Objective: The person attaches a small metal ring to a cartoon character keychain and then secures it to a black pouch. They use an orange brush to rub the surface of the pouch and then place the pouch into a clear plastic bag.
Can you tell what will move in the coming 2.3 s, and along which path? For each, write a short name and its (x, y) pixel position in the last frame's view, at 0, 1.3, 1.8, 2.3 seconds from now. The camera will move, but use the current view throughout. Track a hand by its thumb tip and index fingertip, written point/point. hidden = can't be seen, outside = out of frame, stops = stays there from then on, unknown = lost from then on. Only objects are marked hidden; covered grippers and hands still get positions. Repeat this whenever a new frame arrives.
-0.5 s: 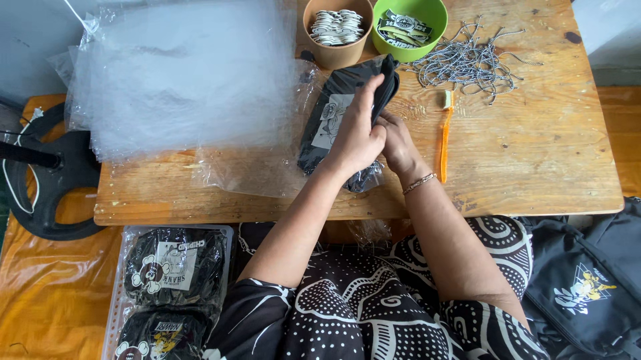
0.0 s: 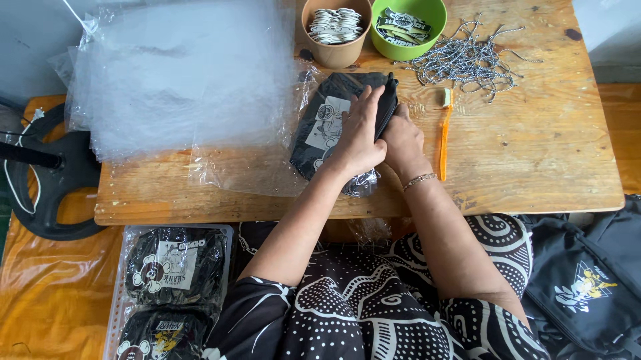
black pouch with skull tag: (340, 126) (341, 131) (368, 136) (358, 137)
clear plastic bag: (280, 145) (283, 145) (291, 150) (293, 148)
left hand: (374, 146)/(382, 88) (371, 112)/(345, 84) (373, 108)/(346, 86) (387, 101)/(360, 79)
right hand: (382, 128)/(379, 132) (377, 118)/(376, 122) (395, 114)/(391, 113) (391, 121)/(389, 114)

